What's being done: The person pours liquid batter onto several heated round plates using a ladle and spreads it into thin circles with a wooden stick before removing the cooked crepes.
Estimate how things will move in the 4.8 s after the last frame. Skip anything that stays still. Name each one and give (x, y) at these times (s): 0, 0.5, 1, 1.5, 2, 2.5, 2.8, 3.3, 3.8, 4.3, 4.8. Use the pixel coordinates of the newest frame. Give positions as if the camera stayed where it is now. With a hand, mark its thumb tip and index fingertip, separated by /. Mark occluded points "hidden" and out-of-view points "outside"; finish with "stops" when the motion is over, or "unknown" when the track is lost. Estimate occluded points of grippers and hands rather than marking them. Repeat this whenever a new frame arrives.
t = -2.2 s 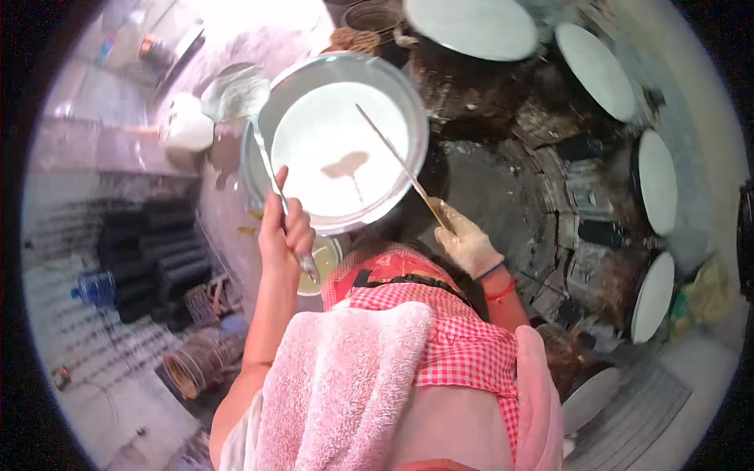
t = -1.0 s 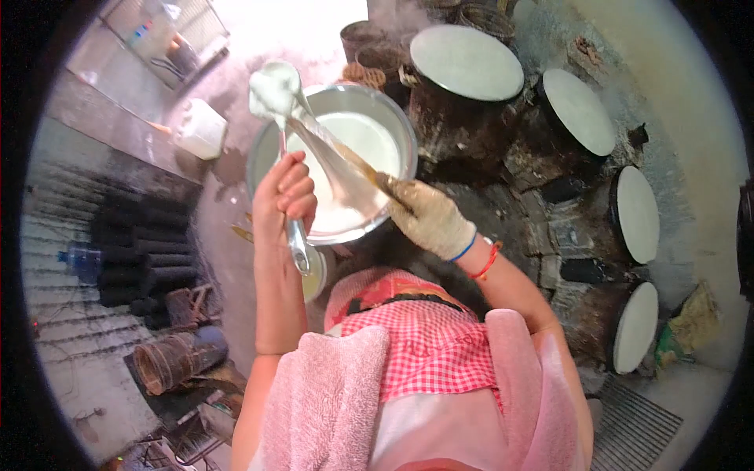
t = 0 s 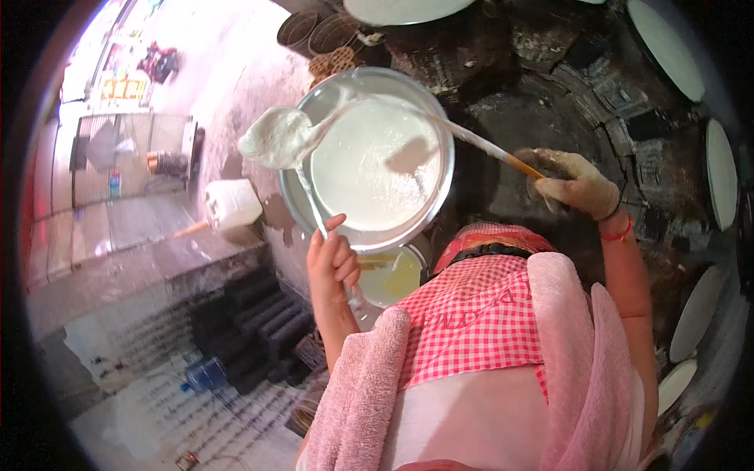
metal ladle: (300, 174) (596, 184) (727, 338) (719, 316) hidden hidden hidden hidden hidden hidden (739, 243)
flat wooden spreading stick: (489, 147) (684, 265) (682, 376) (683, 347) (692, 345) (705, 327) (697, 344) (708, 324) (716, 312) (718, 305) (709, 312)
left hand: (332, 229)/(343, 214) (565, 203)/(566, 212) (720, 314)/(725, 312) (716, 311)/(712, 313) (740, 213)/(736, 217) (739, 196)/(736, 204) unknown
right hand: (538, 182)/(526, 164) (649, 308)/(654, 306) (658, 376)/(659, 374) (670, 336)/(668, 341) (683, 331)/(680, 337) (696, 324)/(693, 328) (690, 333)/(687, 337) (695, 330)/(693, 328) (698, 328)/(699, 321) (702, 336)/(701, 332) (694, 344)/(695, 340)

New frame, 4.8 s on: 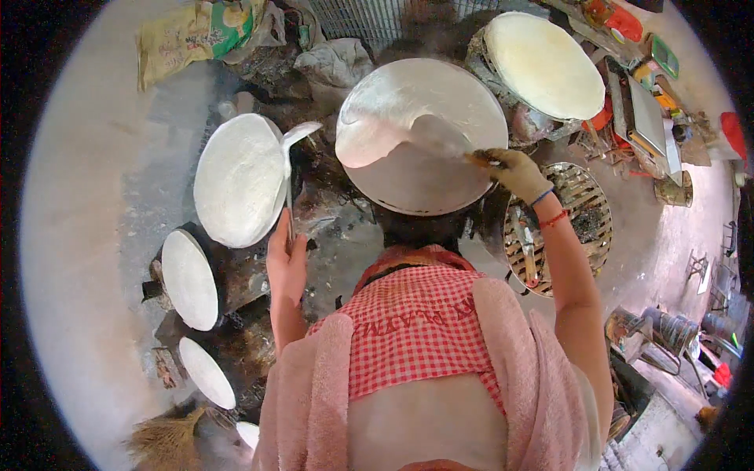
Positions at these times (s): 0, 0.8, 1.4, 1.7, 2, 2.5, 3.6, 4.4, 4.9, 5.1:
metal ladle: (289, 171) (380, 215) (201, 269) (191, 264) (207, 259) (236, 293) (242, 228) (394, 225) (315, 234) (236, 286)
flat wooden spreading stick: (424, 141) (498, 219) (419, 193) (475, 168) (461, 199) (478, 168) (441, 153) (423, 197) (424, 182) (445, 160)
left hand: (299, 233)/(288, 210) (351, 265)/(352, 236) (227, 297)/(228, 284) (219, 288)/(220, 274) (236, 289)/(237, 273) (271, 315)/(273, 298) (259, 265)/(263, 250) (400, 234)/(408, 240) (310, 288)/(330, 265) (249, 346)/(258, 318)
right hand: (483, 158)/(477, 146) (455, 267)/(463, 262) (425, 251)/(424, 250) (471, 218)/(477, 224) (463, 261)/(475, 261) (504, 222)/(508, 220) (460, 213)/(465, 199) (442, 232)/(440, 217) (464, 219)/(462, 201) (469, 218)/(469, 201)

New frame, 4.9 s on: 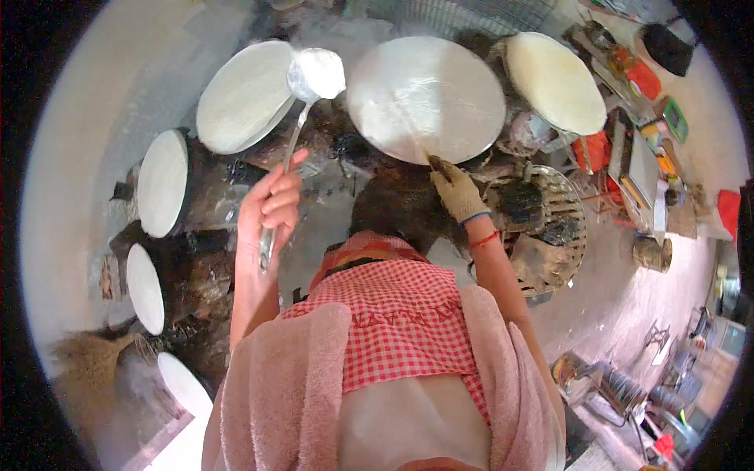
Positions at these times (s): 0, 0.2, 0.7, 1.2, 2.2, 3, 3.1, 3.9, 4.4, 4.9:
metal ladle: (302, 118) (208, 152) (165, 243) (159, 201) (186, 137) (160, 193) (164, 217) (127, 277) (170, 250) (136, 293)
flat wooden spreading stick: (412, 132) (437, 118) (256, 95) (231, 124) (235, 120) (207, 107) (246, 109) (254, 134) (288, 52) (287, 58)
left hand: (277, 169)/(304, 155) (193, 220)/(214, 194) (167, 273)/(174, 259) (156, 235)/(166, 221) (186, 154)/(195, 146) (164, 216)/(168, 205) (170, 242)/(173, 232) (154, 299)/(150, 279) (170, 289)/(178, 269) (141, 319)/(144, 303)
right hand: (442, 174)/(444, 161) (447, 176)/(450, 163) (277, 157)/(295, 147) (261, 156)/(265, 146) (250, 154)/(255, 141) (244, 143)/(247, 126) (275, 140)/(279, 125) (303, 139)/(303, 131) (297, 101)/(312, 103) (302, 107)/(312, 98)

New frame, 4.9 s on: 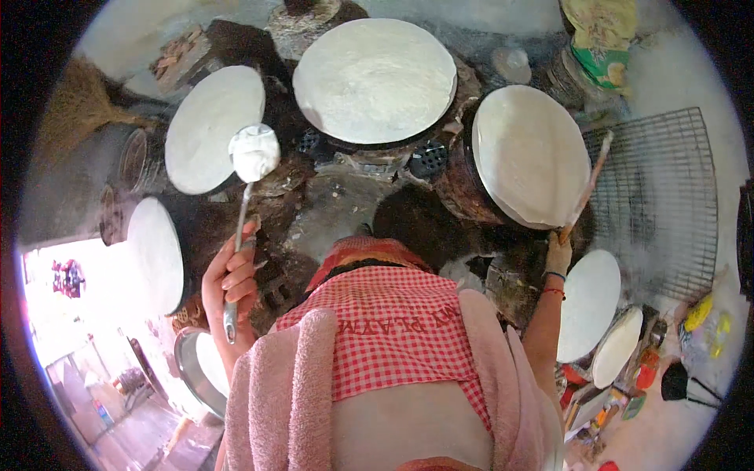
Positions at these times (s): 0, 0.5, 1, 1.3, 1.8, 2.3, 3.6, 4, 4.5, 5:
metal ladle: (246, 194) (219, 149) (184, 214) (177, 238) (168, 205) (210, 173) (337, 52) (352, 91) (487, 147) (575, 233)
flat wooden spreading stick: (588, 188) (481, 76) (455, 11) (445, 22) (396, 87) (449, 131) (644, 184) (662, 195) (682, 348) (678, 335)
thin round crepe: (531, 157) (531, 157) (531, 157) (531, 157) (531, 157) (531, 157) (544, 156) (561, 147) (623, 318) (657, 364)
left hand: (227, 244)/(249, 223) (193, 199)/(218, 179) (178, 269)/(192, 245) (178, 291)/(187, 263) (158, 254)/(172, 233) (184, 216)/(208, 202) (278, 111)/(314, 95) (306, 117)/(332, 113) (437, 174)/(449, 167) (554, 257)/(550, 252)
right hand: (553, 229)/(559, 226) (454, 131)/(462, 138) (455, 53)/(465, 58) (453, 62)/(464, 66) (376, 151)/(386, 148) (418, 204)/(425, 204) (597, 196)/(601, 200) (610, 195)/(615, 204) (664, 350)/(667, 351) (653, 366)/(657, 361)

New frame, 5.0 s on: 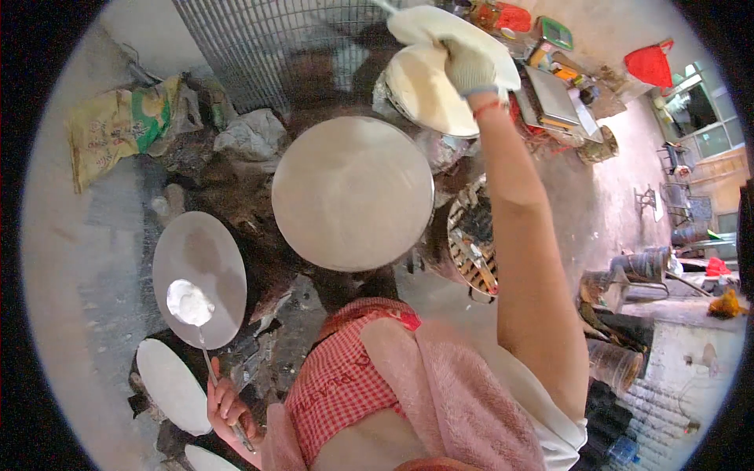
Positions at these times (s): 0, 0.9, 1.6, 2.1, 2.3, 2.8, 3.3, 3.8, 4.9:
metal ladle: (200, 336) (183, 262) (147, 335) (148, 370) (160, 379) (172, 409) (185, 435) (185, 445) (178, 437)
flat wooden spreading stick: (395, 12) (250, 217) (205, 264) (205, 256) (185, 277) (195, 272) (194, 218) (205, 271) (191, 259)
thin round crepe: (454, 41) (443, 92) stops
left hand: (211, 382)/(220, 359) (187, 291)/(198, 279) (180, 367)/(176, 355) (178, 400)/(174, 382) (186, 400)/(182, 386) (207, 422)/(200, 413) (221, 437)/(213, 431) (217, 445)/(209, 439) (207, 439)/(200, 433)
right hand: (451, 54)/(445, 44) (330, 259)/(317, 245) (237, 296)/(237, 277) (230, 282)/(233, 265) (218, 296)/(218, 282) (219, 282)/(221, 268) (225, 250)/(228, 240) (230, 287)/(229, 278) (207, 245)/(209, 235)

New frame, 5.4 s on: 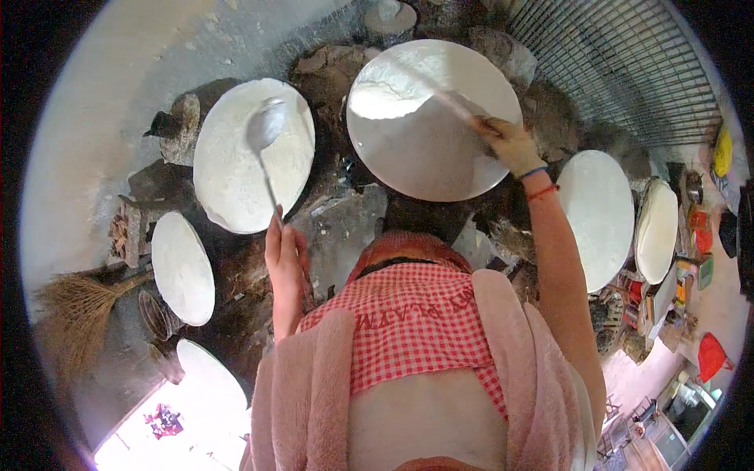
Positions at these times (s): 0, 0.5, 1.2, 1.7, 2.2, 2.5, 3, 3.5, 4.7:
metal ladle: (264, 167) (330, 152) (301, 185) (202, 257) (209, 263) (216, 269) (238, 315) (224, 274) (294, 207)
flat wooden spreading stick: (436, 92) (410, 130) (434, 165) (430, 182) (436, 220) (506, 161) (500, 125) (464, 144) (429, 169)
left hand: (288, 229)/(280, 210) (331, 224)/(322, 195) (300, 268)/(309, 236) (226, 291)/(231, 277) (227, 299)/(237, 282) (247, 305)/(253, 286) (283, 343)/(283, 320) (261, 310)/(264, 290) (304, 258)/(312, 241)
right hand: (480, 134)/(478, 127) (462, 175)/(456, 155) (411, 222)/(414, 213) (440, 253)/(440, 236) (437, 263)/(446, 255) (504, 213)/(509, 212) (509, 168)/(501, 181) (467, 196)/(473, 180) (461, 228)/(465, 208)

